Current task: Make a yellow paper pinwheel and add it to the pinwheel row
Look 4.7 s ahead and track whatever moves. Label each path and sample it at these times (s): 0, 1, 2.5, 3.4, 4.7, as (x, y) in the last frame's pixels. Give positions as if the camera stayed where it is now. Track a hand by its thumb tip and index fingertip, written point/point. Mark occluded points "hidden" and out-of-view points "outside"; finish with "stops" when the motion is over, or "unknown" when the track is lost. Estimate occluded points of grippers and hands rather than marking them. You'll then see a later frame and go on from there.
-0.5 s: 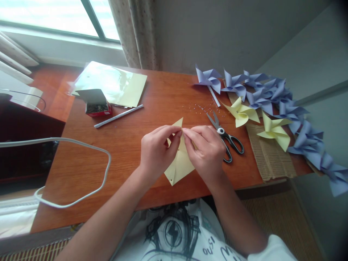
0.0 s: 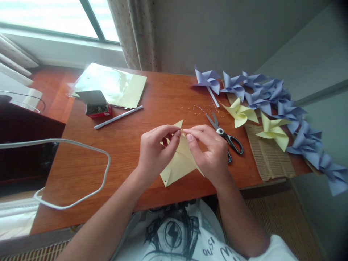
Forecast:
black and white scissors: (221, 133) (221, 133) (221, 130) (201, 142) (203, 141)
left hand: (180, 135)/(181, 135) (190, 139)/(186, 138) (186, 136)/(184, 139) (187, 140)/(190, 142) (188, 140)/(189, 141)
right hand: (190, 136)/(182, 133) (188, 131)/(187, 135) (222, 144)/(226, 131) (203, 156)/(203, 135) (207, 151)/(204, 136)

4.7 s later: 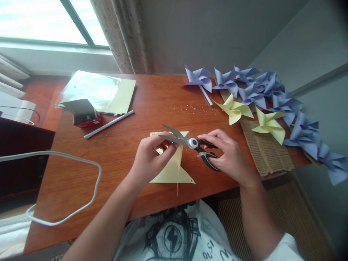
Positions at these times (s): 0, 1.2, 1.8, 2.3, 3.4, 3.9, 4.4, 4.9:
yellow square pinwheel paper: (171, 167) (169, 168) (166, 159) (160, 154) (164, 163) stops
black and white scissors: (194, 144) (220, 137) stops
left hand: (179, 144)/(181, 144) (181, 145)/(177, 145) (170, 133)/(164, 136) (162, 131)/(157, 133) (171, 138)/(165, 142) (171, 135)/(166, 138) (171, 138)/(166, 135) (170, 137)/(167, 134)
right hand: (201, 153)/(197, 138) (218, 149)/(223, 137) (224, 145)/(229, 135) (226, 146)/(230, 136) (191, 109)/(191, 116) (169, 138)/(171, 140) stops

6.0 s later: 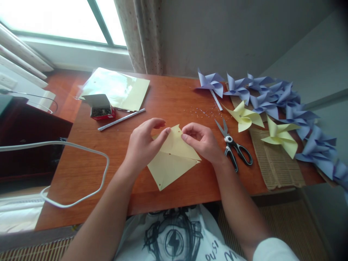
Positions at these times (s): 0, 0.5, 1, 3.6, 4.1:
yellow square pinwheel paper: (171, 157) (180, 155) (182, 143) (183, 152) (185, 153)
left hand: (169, 130)/(168, 126) (173, 131)/(170, 130) (160, 121)/(159, 119) (117, 116)/(108, 114) unknown
right hand: (182, 136)/(183, 137) (184, 128)/(187, 134) (196, 120)/(196, 115) (189, 126)/(188, 128) (200, 116)/(194, 127)

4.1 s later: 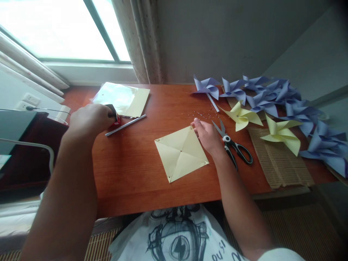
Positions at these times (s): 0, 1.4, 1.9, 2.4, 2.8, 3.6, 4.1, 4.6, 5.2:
yellow square pinwheel paper: (181, 152) (180, 144) (180, 145) (179, 146) (176, 148) stops
small metal pin: hidden hidden hidden hidden (170, 125) (177, 131) hidden hidden hidden
right hand: (194, 118)/(191, 129) (193, 126)/(192, 119) (193, 127)/(191, 120) (193, 127)/(191, 121) (192, 125)/(189, 123) (178, 132)/(176, 133) (177, 134)/(178, 137) stops

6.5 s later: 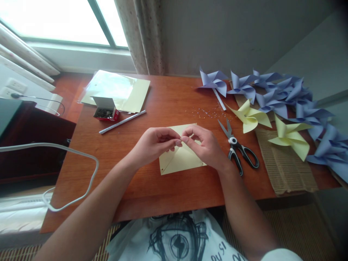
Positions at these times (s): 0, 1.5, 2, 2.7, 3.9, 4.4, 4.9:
yellow square pinwheel paper: (181, 155) (181, 155) (181, 155) (181, 155) (196, 136) (182, 141) (183, 143)
small metal pin: (181, 138) hidden (180, 137) (179, 138) (168, 127) (177, 134) (186, 141)
left hand: (185, 143)/(182, 144) (185, 141)/(184, 143) (181, 136)/(179, 138) (184, 140)/(179, 139) (170, 127)/(168, 126) unknown
right hand: (182, 138)/(183, 142) (181, 137)/(184, 142) (200, 122)/(197, 122) (199, 125)/(203, 115) (214, 124)/(212, 122) (198, 129)/(197, 127) (195, 130)/(194, 127)

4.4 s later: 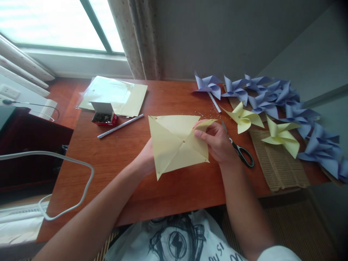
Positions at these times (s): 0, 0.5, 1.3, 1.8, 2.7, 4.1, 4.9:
yellow square pinwheel paper: (179, 142) (180, 144) (181, 140) (182, 139) (180, 141) (166, 126) (168, 126)
small metal pin: (174, 136) (183, 143) (184, 136) (183, 137) (182, 138) (171, 128) hidden
right hand: (195, 131)/(194, 129) (192, 132)/(191, 129) (193, 129)/(192, 128) (193, 129)/(193, 128) (191, 131)/(191, 130) (165, 157)/(161, 159) (176, 138)/(174, 140)

